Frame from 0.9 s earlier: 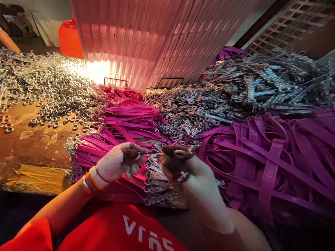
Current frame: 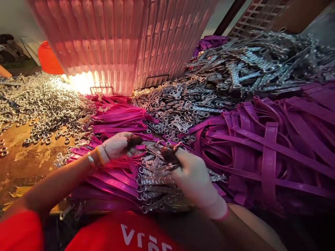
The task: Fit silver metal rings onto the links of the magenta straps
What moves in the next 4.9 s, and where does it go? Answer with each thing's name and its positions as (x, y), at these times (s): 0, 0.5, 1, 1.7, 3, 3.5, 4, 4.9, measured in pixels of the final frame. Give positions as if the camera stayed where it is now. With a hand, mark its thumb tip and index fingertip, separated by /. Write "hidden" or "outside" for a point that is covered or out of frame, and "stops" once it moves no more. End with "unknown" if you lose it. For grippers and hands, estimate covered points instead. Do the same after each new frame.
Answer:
silver metal ring: hidden hidden hidden hidden hidden (123, 154) (129, 162) (135, 168)
magenta strap: hidden (137, 137) (130, 140) (115, 147) (118, 144) hidden hidden hidden
textured silver metal link: hidden hidden hidden hidden hidden (165, 157) (202, 161) (147, 168)
left hand: (137, 142)/(139, 146) (134, 129)/(137, 127) unknown
right hand: (165, 159)/(165, 167) (177, 160)/(169, 159) (177, 153)/(166, 149) (152, 165)/(144, 163) (147, 174)/(144, 173) (186, 161)/(182, 162) (209, 161)/(203, 165) (155, 174)/(149, 172)

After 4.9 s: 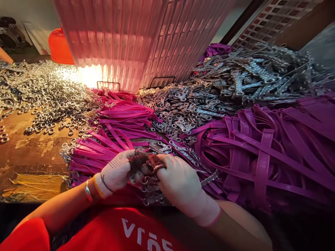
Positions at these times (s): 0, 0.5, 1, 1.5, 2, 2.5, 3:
textured silver metal link: (152, 162) (154, 164) (150, 173) (164, 148) (158, 145) hidden hidden
left hand: (148, 159)/(149, 162) (152, 161)/(151, 171) (152, 177)/(146, 173) (152, 139)/(153, 139) (148, 131)/(144, 137) (130, 153)/(127, 158) (129, 153)/(128, 159)
right hand: (160, 168)/(153, 166) (166, 174)/(148, 154) (162, 181)/(158, 182) (177, 159)/(174, 165) (167, 158)/(155, 148) (140, 158)/(137, 160) (144, 160)/(139, 158)

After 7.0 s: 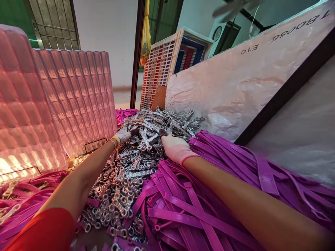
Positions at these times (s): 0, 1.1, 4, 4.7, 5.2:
bunch of silver metal links: (152, 132) (149, 134) (147, 228) (146, 231) (157, 229)
left hand: (138, 130)/(133, 125) (144, 148)/(147, 131) (139, 132)/(137, 127) (150, 147)/(153, 138) (131, 234)/(145, 216)
right hand: (168, 144)/(163, 141) (158, 146)/(149, 141) (144, 244)/(139, 243) outside/(138, 248) outside

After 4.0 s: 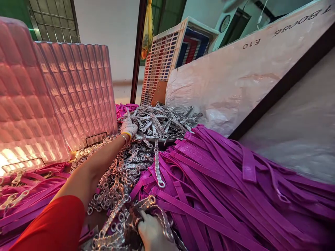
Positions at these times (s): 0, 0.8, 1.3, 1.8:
bunch of silver metal links: (144, 213) (142, 214) (152, 210) (147, 235)
left hand: (138, 126)/(136, 121) (148, 140)/(152, 132) (129, 215)/(142, 200) outside/(135, 232)
right hand: (141, 226)/(136, 225) (139, 237)/(135, 228) (144, 241)/(135, 231) (153, 183)/(159, 188)

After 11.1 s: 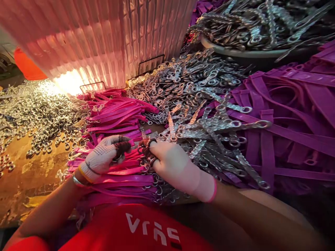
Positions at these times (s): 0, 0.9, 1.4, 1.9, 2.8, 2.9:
magenta strap: (113, 150) (104, 160) (102, 161) (111, 165) hidden hidden
left hand: (131, 145)/(130, 148) (130, 164)/(128, 173) (125, 173)/(127, 177) (85, 166)/(88, 154) unknown
right hand: (155, 156)/(148, 156) (153, 171)/(144, 169) (147, 172)/(148, 178) (168, 159)/(151, 156) (144, 159)/(125, 149) (144, 160)/(128, 147)

